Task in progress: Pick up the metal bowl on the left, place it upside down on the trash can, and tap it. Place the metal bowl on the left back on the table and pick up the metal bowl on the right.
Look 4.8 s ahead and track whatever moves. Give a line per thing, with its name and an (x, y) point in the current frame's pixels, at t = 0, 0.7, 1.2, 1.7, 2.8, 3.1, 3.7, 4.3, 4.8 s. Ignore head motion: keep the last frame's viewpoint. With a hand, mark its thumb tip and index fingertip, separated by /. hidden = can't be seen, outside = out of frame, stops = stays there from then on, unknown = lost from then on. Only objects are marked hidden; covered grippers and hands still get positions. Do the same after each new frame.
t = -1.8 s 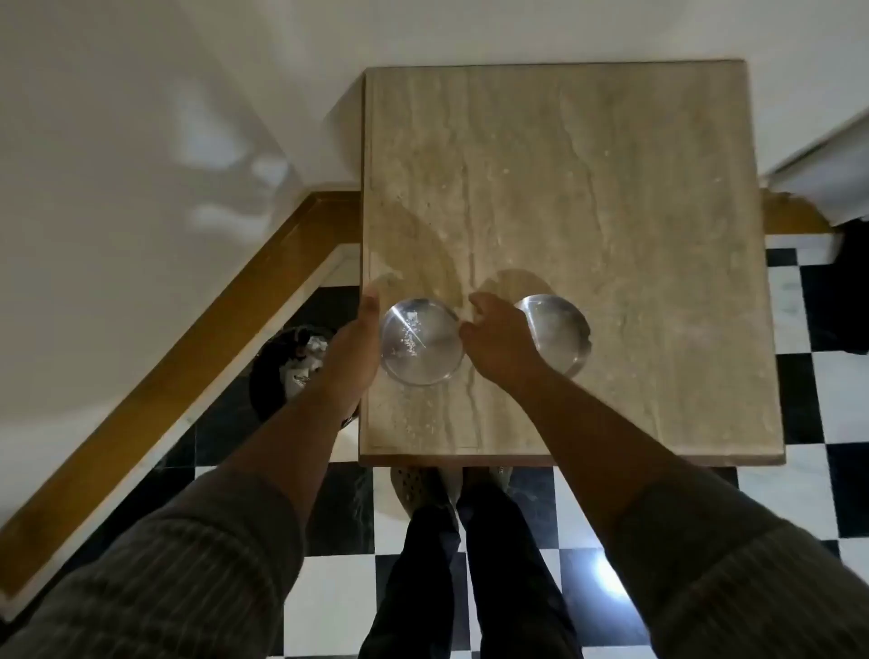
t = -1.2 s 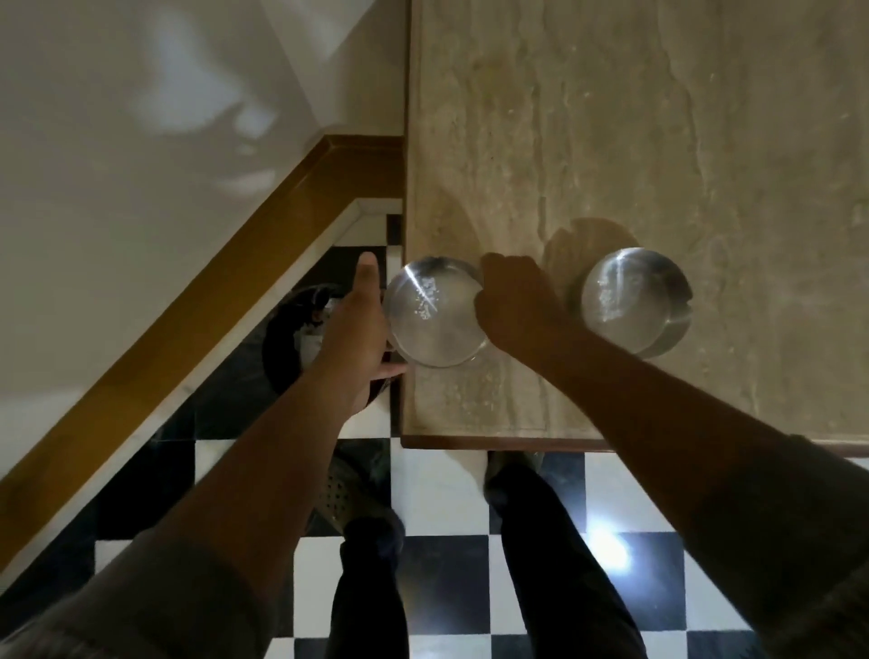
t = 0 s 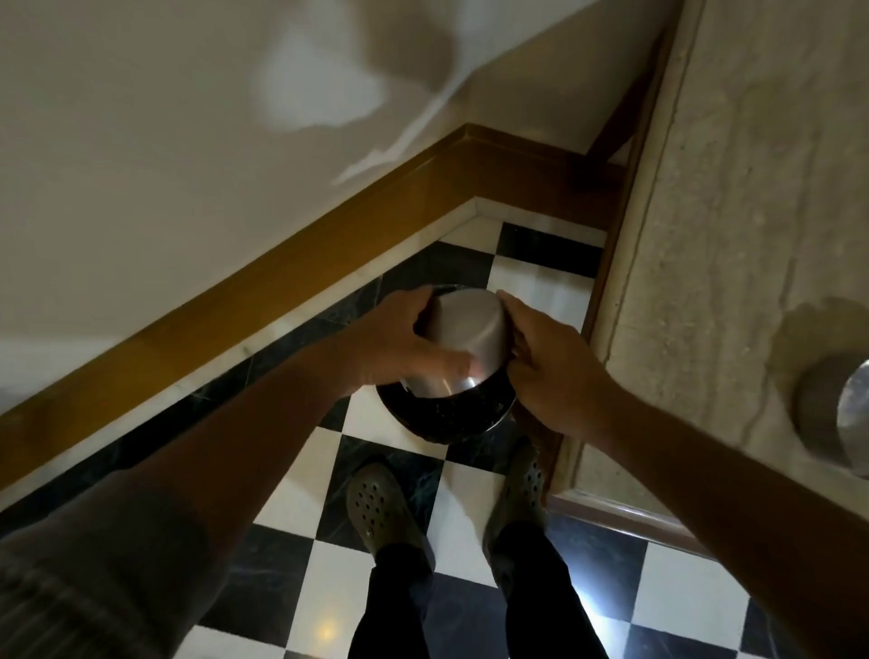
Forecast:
round steel bowl: (456, 341) (463, 352) (467, 350) (475, 341) (463, 344) (507, 341) (704, 360) (711, 366) (711, 366)
left hand: (479, 378)/(456, 305) (476, 411)/(458, 286) (479, 406)/(449, 279) (497, 392)/(455, 272) (393, 305)/(417, 321) (438, 295)/(453, 301) (715, 298)/(729, 317) (797, 339)/(743, 378) outside/(825, 402)
right hand: (499, 357)/(485, 295) (488, 469)/(480, 349) (481, 483)/(474, 355) (484, 476)/(477, 333) (514, 337)/(504, 337) (576, 339)/(556, 353) (770, 387)/(744, 404) (820, 412)/(769, 453) outside

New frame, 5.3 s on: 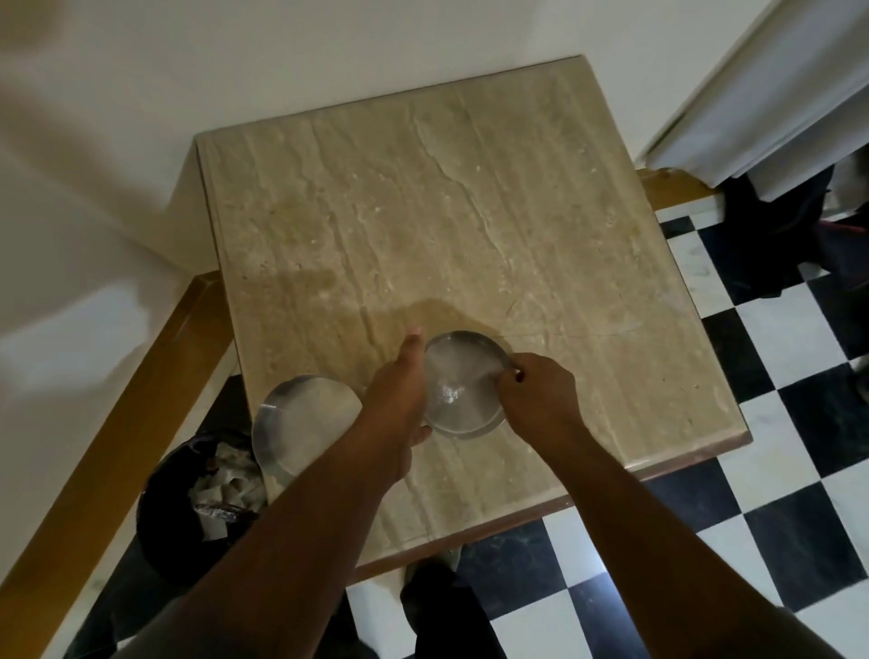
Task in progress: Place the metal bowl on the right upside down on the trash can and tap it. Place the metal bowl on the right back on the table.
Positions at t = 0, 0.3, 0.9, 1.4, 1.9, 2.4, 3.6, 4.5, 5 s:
round steel bowl: (464, 383) (398, 374) (139, 501) (167, 525) (143, 503) (172, 499) (184, 502) (159, 503) (148, 485)
left hand: (415, 323)/(432, 360) (319, 308)/(349, 352) outside/(63, 504) (71, 537)/(127, 552) (60, 552)/(134, 501) (180, 559)/(102, 464) (186, 549)/(110, 480) (22, 513)/(88, 496) outside/(62, 474)
right hand: (508, 370)/(497, 378) (447, 357)/(444, 369) (142, 473)/(160, 470) (150, 508)/(168, 500) (153, 501)/(143, 459) (196, 539)/(144, 484) (160, 657)/(122, 521) (137, 508)/(154, 494) (166, 460)/(170, 473)

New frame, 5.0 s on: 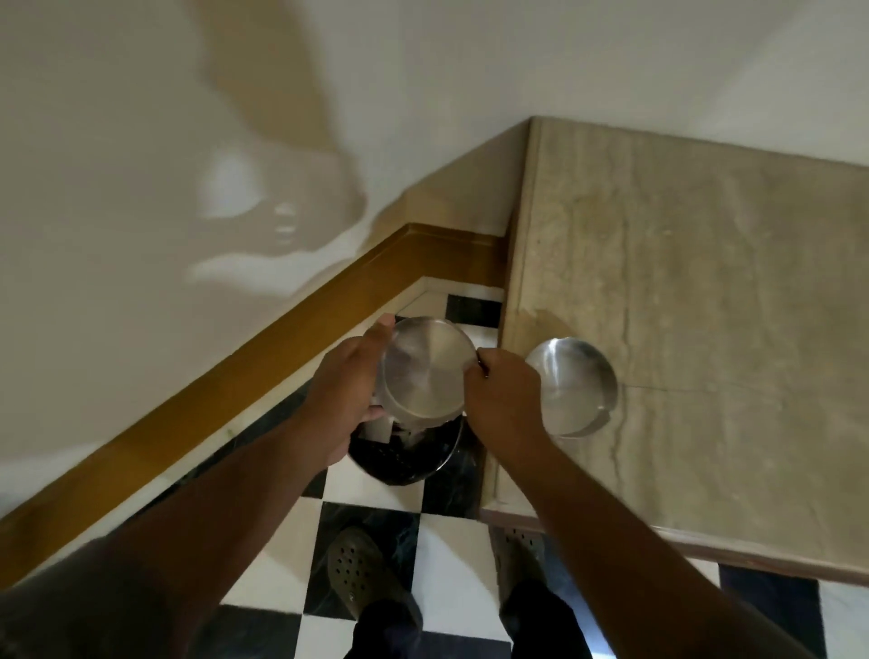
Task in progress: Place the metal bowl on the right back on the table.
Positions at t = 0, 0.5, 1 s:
round steel bowl: (426, 371) (710, 391) (721, 409)
left hand: (385, 316)/(390, 333) (682, 324)/(688, 361) (730, 356)/(735, 390)
right hand: (477, 358)/(465, 369) (754, 385)/(733, 397) (750, 419)/(724, 416)

